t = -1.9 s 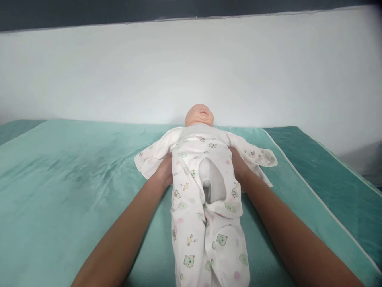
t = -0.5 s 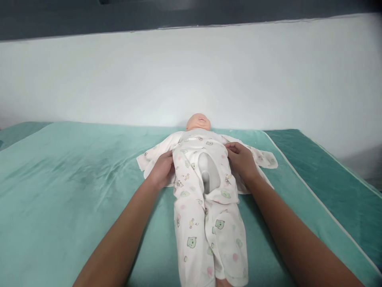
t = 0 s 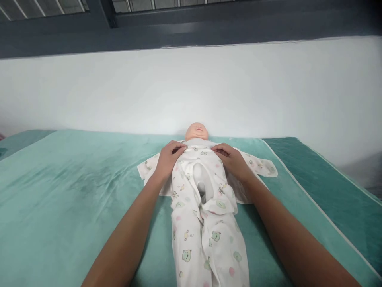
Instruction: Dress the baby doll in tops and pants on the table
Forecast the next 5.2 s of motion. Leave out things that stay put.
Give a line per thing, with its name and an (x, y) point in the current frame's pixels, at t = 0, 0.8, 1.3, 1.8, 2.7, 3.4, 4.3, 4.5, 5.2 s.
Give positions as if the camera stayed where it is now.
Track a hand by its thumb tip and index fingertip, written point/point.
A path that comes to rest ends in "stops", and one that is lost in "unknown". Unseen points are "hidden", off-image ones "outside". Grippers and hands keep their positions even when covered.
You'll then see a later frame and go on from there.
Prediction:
white printed baby pants: (204, 211) (202, 197) (205, 198) (205, 200) (206, 208) (204, 209) (204, 211) (204, 210) (204, 217)
left hand: (186, 148)/(187, 149) (192, 138)/(187, 142) (194, 140)/(189, 143) (190, 140)/(186, 143) (179, 155)/(183, 147) (190, 206)/(192, 186) (168, 207)/(174, 214) (171, 212)/(175, 219) (173, 277)/(175, 269)
right hand: (215, 153)/(212, 153) (209, 142)/(206, 147) (210, 144)/(219, 150) (213, 141)/(215, 148) (216, 164)/(212, 149) unknown

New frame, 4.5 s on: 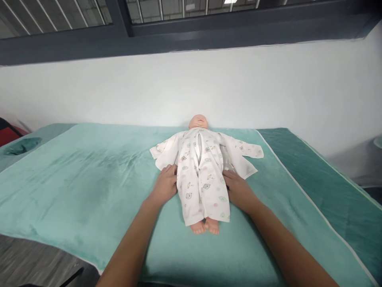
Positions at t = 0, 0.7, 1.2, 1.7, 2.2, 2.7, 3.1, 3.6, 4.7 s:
white printed baby pants: (202, 175) (201, 175) (198, 177) (197, 186) (200, 183) (201, 184) (201, 187) (198, 186) (202, 181)
left hand: (177, 179)/(181, 185) (180, 211)/(181, 206) (182, 229)/(186, 229) (170, 238)/(173, 237) (207, 234)/(219, 225) (211, 230)/(217, 226) (203, 237)/(208, 240) (188, 237)/(196, 236) (189, 179)/(195, 170)
right hand: (221, 184)/(216, 187) (223, 221)/(217, 211) (202, 220)/(197, 221) (203, 244)/(196, 246) (226, 223)/(223, 214) (226, 230)/(222, 233) (233, 239)/(229, 237) (231, 229)/(228, 231) (221, 186)/(218, 186)

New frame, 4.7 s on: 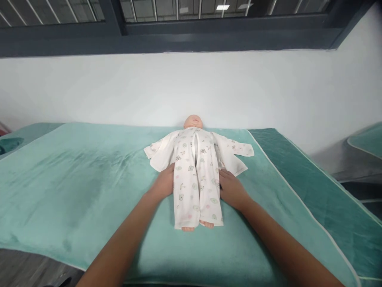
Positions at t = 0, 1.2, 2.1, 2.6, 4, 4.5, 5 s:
white printed baby top: (223, 151) (213, 152) (189, 153) (195, 149) (194, 146) stops
left hand: (184, 178)/(190, 168) (157, 164)/(152, 161) (159, 163)/(160, 164) (183, 155)/(182, 162) (178, 130)/(180, 131) (188, 126)/(190, 127) (190, 126)/(191, 129)
right hand: (215, 183)/(212, 184) (234, 157)/(240, 161) (200, 162)/(197, 158) (204, 127)/(202, 129) (202, 129)/(198, 129) stops

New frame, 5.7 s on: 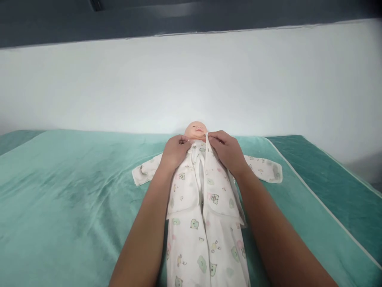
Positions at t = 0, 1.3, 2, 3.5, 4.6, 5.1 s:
left hand: (193, 143)/(192, 144) (199, 143)/(200, 143) stops
right hand: (210, 139)/(204, 139) (205, 144)/(201, 144) (202, 146)/(199, 145) (207, 149)/(200, 152) (208, 147)/(200, 148) (210, 156)/(205, 154)

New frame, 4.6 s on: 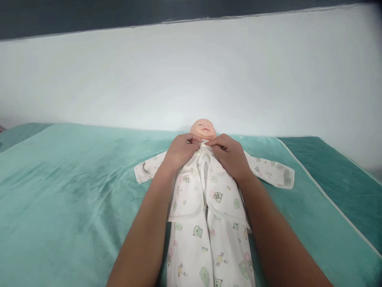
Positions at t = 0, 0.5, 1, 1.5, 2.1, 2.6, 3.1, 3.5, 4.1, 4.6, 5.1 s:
left hand: (201, 144)/(203, 144) (200, 147)/(206, 144) (204, 143)/(209, 144) (209, 147)/(208, 147) (208, 143)/(206, 146) (208, 144)/(205, 148) (207, 142)/(203, 146) (203, 146)/(203, 142) (206, 161)/(202, 164) (210, 155)/(207, 159) (210, 156)/(206, 158)
right hand: (216, 146)/(206, 146) (218, 156)/(212, 154) (232, 158)/(227, 150) (278, 169)/(284, 169) (285, 155)/(284, 152) (280, 157)/(279, 150) (214, 153)/(206, 153) (206, 173)/(203, 152) (219, 163)/(219, 166) (215, 158)/(211, 158) (209, 163)/(209, 159)

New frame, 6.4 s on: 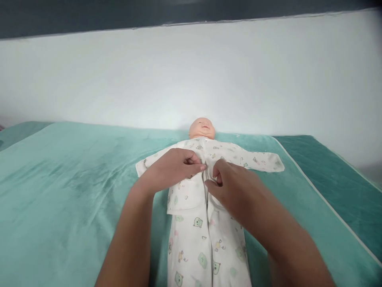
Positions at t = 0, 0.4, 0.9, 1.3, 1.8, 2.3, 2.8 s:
left hand: (206, 166)/(198, 175) (206, 173)/(198, 178) (216, 176)/(210, 174) (216, 177)/(205, 171) (213, 177)/(203, 169) (211, 177)/(201, 169) (209, 177)/(204, 170)
right hand: (216, 183)/(223, 185) (218, 177)/(226, 184) (212, 175)/(214, 175) (210, 179)/(211, 177) (210, 181)/(214, 177) (211, 182)/(215, 177) (209, 185)/(211, 178)

